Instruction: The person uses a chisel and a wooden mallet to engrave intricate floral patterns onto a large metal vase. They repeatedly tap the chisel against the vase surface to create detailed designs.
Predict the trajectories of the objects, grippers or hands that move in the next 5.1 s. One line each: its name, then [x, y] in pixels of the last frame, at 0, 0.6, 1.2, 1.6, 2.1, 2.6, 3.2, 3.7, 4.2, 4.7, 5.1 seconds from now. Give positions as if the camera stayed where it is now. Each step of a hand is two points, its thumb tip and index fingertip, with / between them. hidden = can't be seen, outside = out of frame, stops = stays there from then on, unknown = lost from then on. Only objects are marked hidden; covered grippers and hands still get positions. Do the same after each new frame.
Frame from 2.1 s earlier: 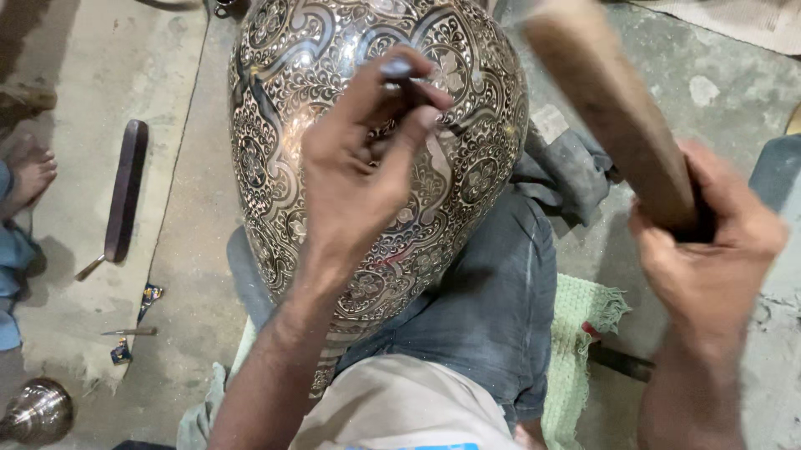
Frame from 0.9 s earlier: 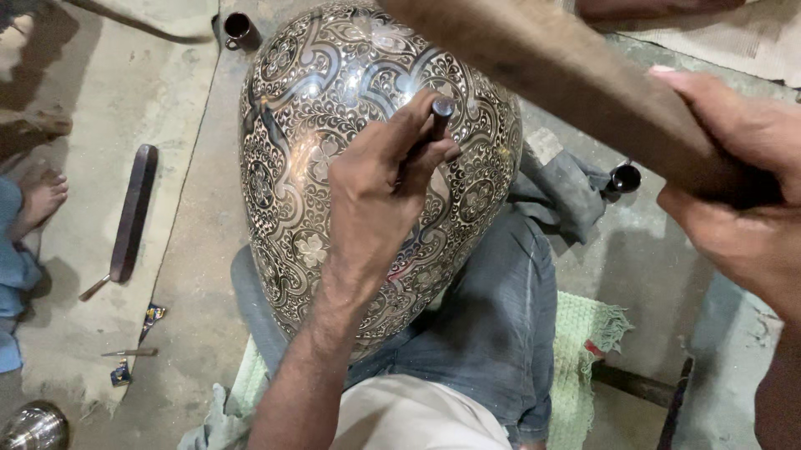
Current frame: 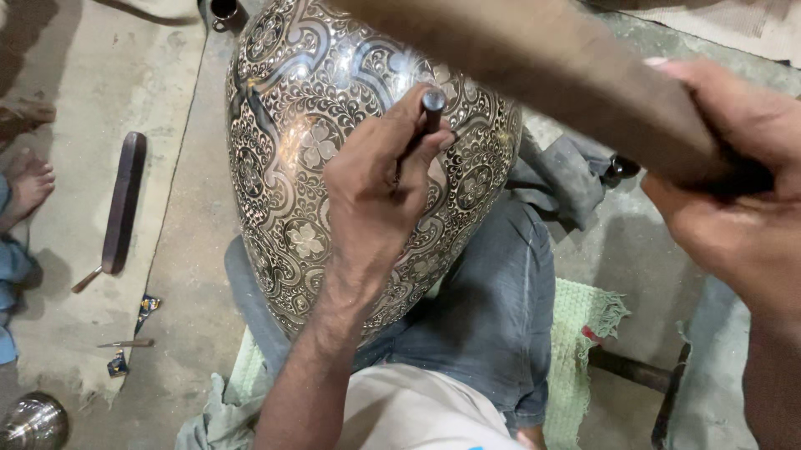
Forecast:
small steel chisel: [431, 112] [437, 124] [439, 129] [441, 137] [444, 146] hidden hidden [458, 164] [456, 176] [470, 173] [479, 172]
wooden bar mallet: [551, 69] [565, 76] [502, 106] [498, 137] [533, 109] [499, 153] [512, 154] [594, 148] [508, 155] [557, 161] [556, 167]
left hand: [443, 137]/[433, 111] [448, 144]/[429, 115] [448, 151]/[439, 116] [446, 154]/[442, 121] [449, 167]/[440, 134] [457, 170]/[443, 156] [460, 175]/[450, 143] [461, 182]/[452, 147] [456, 184]/[459, 154] [452, 186]/[466, 150] [467, 190]/[474, 167]
right hand: [660, 167]/[646, 71] [647, 171]/[610, 86] [632, 172]/[608, 100] [628, 186]/[599, 107] [627, 191]/[618, 115] [628, 188]/[609, 131] [638, 202]/[625, 148] [642, 214]/[623, 170] [625, 222]/[626, 170] [620, 232]/[618, 177] [623, 243]/[622, 184]

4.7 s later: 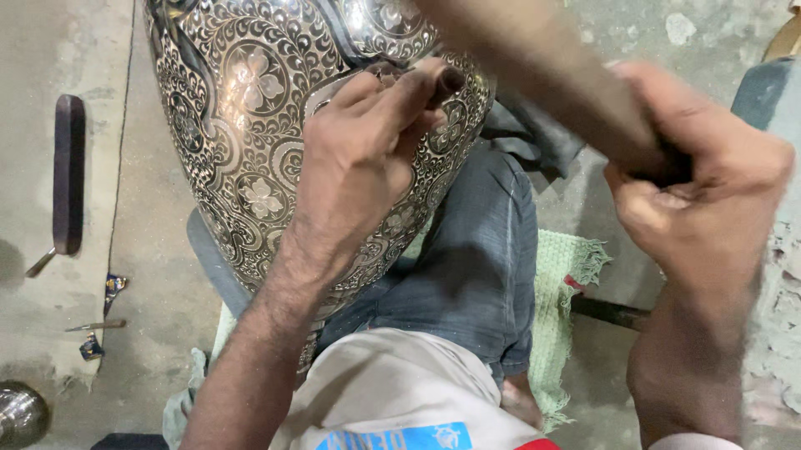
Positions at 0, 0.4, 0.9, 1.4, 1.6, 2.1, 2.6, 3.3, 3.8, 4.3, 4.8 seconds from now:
small steel chisel: [442, 89] [452, 87] [468, 97] [472, 105] [474, 111] [472, 120] [478, 126] [478, 140] [476, 149] [476, 152] [472, 157]
wooden bar mallet: [544, 69] [542, 81] [603, 87] [561, 103] [579, 112] [609, 122] [553, 131] [648, 135] [539, 159] [650, 185] [543, 183]
left hand: [422, 109]/[435, 57] [439, 113]/[446, 81] [445, 118]/[450, 94] [448, 123]/[464, 91] [441, 130]/[470, 93] [446, 141]/[471, 107] [445, 142]/[473, 117] [444, 143]/[471, 128] [447, 159]/[463, 138] [445, 166]/[466, 146] [441, 170]/[461, 149]
right hand: [616, 151]/[616, 79] [617, 167]/[620, 92] [604, 170]/[625, 115] [598, 187]/[612, 136] [591, 194]/[609, 144] [582, 201]/[613, 152] [568, 220]/[593, 170] [550, 230]/[585, 186] [542, 237]/[567, 212] [524, 256]/[555, 231] [514, 254]/[540, 232]

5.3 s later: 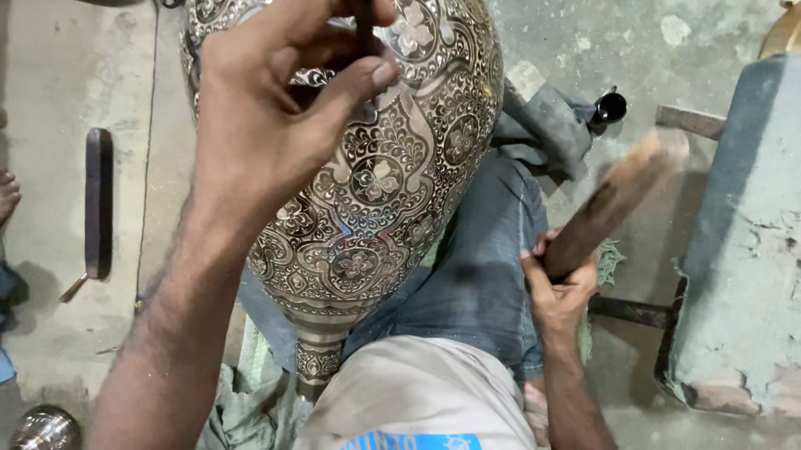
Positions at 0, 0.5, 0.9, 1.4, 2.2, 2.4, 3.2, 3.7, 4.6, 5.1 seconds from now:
small steel chisel: [364, 31] [391, 67] [432, 61] [445, 61] [436, 63] [423, 73] [394, 129] [391, 141] [388, 163] [387, 168]
wooden bar mallet: [611, 204] [600, 156] [668, 67] [685, 37] [586, 42] [593, 42] [485, 87] [444, 101] [449, 96] [470, 120]
left hand: [370, 68]/[380, 7] [401, 88]/[385, 31] [423, 92]/[438, 30] [421, 89]/[452, 31] [431, 95]/[432, 48] [424, 102]/[421, 50] [410, 122]/[404, 107] [416, 132]/[407, 131] [406, 127]/[386, 111] [396, 141]/[390, 128]
right hand: [522, 245]/[549, 230] [549, 239]/[564, 209] [637, 191]/[669, 136] [638, 122]/[685, 36] [641, 132]/[636, 65] [646, 137]/[638, 37] [628, 114]/[575, 41] [613, 110]/[600, 56] [616, 108]/[619, 73] [616, 122]/[608, 87]

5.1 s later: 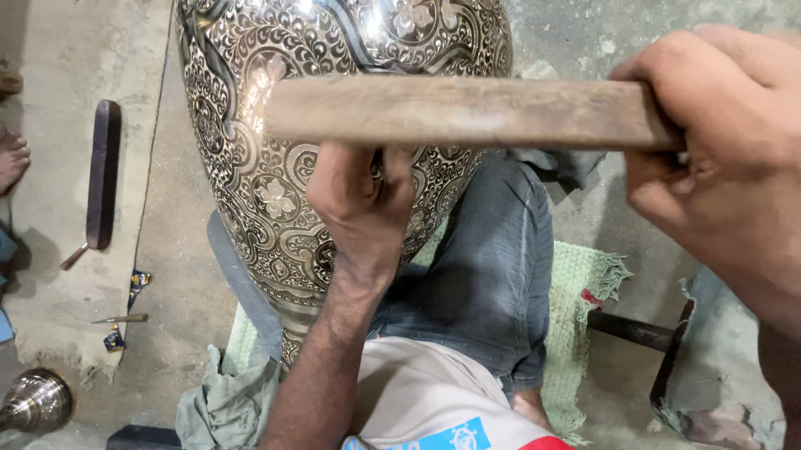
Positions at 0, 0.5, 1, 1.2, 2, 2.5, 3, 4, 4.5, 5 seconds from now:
small steel chisel: [378, 160] [387, 151] [397, 124] [393, 127] [400, 119] [404, 115] [406, 121] [428, 109] [442, 118] [464, 110]
wooden bar mallet: [469, 112] [487, 112] [571, 67] [532, 76] [506, 104] [661, 88] [642, 93] [596, 95] [525, 107] [639, 116]
left hand: [390, 131]/[383, 117] [392, 142]/[393, 127] [414, 128]/[406, 120] [417, 125]/[406, 105] [410, 127]/[417, 109] [421, 130]/[408, 94] [425, 127]/[412, 92] [427, 130]/[423, 85] [446, 131]/[444, 88] [449, 133]/[463, 92]
right hand: [634, 125]/[628, 82] [632, 134]/[630, 100] [626, 125]/[657, 110] [649, 129]/[674, 118] [632, 128]/[639, 106] [646, 130]/[659, 108] [625, 144]/[640, 114] [614, 144]/[629, 109] [616, 155]/[638, 141] [610, 183]/[613, 163]

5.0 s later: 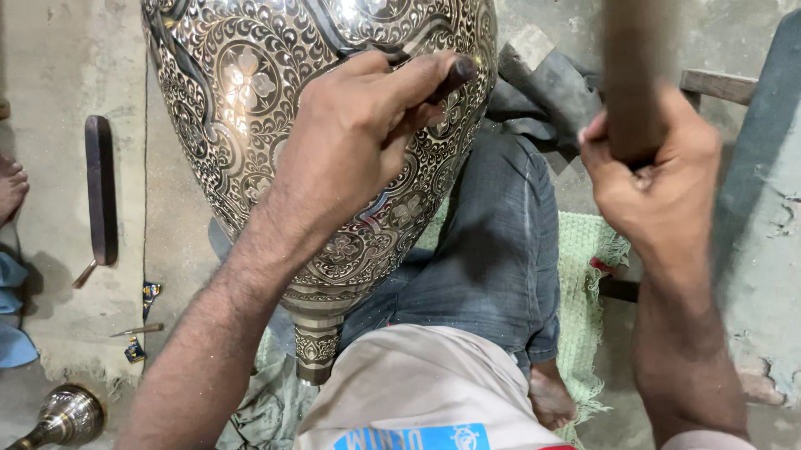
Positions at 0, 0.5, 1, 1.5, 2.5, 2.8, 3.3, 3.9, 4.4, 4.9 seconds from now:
small steel chisel: [449, 80] [490, 88] [535, 82] [582, 89] [571, 122] [572, 125] [570, 127] [568, 129] [555, 139] [153, 258]
wooden bar mallet: [636, 69] [620, 91] [649, 95] [765, 92] outside [631, 141] outside outside [627, 160] [658, 181]
left hand: [436, 107]/[446, 61] [474, 113]/[493, 66] [507, 111]/[534, 64] [540, 122]/[580, 76] [539, 141]/[573, 111] [531, 144]/[561, 117] [536, 151]/[564, 120] [526, 152]/[555, 123] [508, 161]/[550, 126] [168, 230]/[151, 216]
right hand: [611, 144]/[613, 122] [622, 162]/[637, 144] [643, 176]/[660, 160] [665, 181]/[687, 170] [630, 207]/[646, 201] [624, 216]/[639, 209] [624, 214]/[643, 209] [628, 219]/[648, 215] [637, 204]/[660, 205] [613, 200]/[641, 194]

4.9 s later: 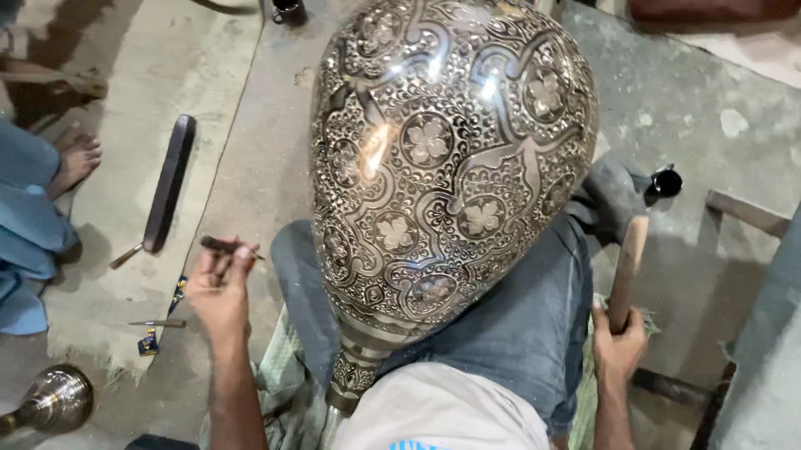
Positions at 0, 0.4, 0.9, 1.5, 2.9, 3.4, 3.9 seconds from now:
large engraved metal vase: [441, 175] [441, 175] [430, 154] [435, 131] [444, 168] stops
small steel chisel: [228, 247] [226, 241] [301, 122] [297, 80] [394, 83] [515, 127] [530, 123]
wooden bar mallet: [627, 273] [596, 312] hidden hidden [604, 331] [768, 206] outside
left hand: [245, 228]/[235, 215] [242, 216]/[224, 198] [294, 45]/[315, 57] [276, 1]/[343, 23] [411, 118]/[410, 60] [516, 143]/[543, 99] [517, 142]/[549, 94]
right hand: [592, 280]/[613, 280] [568, 315]/[574, 311] [614, 193]/[603, 178] [615, 53]/[570, 53] [593, 333]/[602, 318] [664, 286]/[671, 250] [735, 213]/[743, 188]

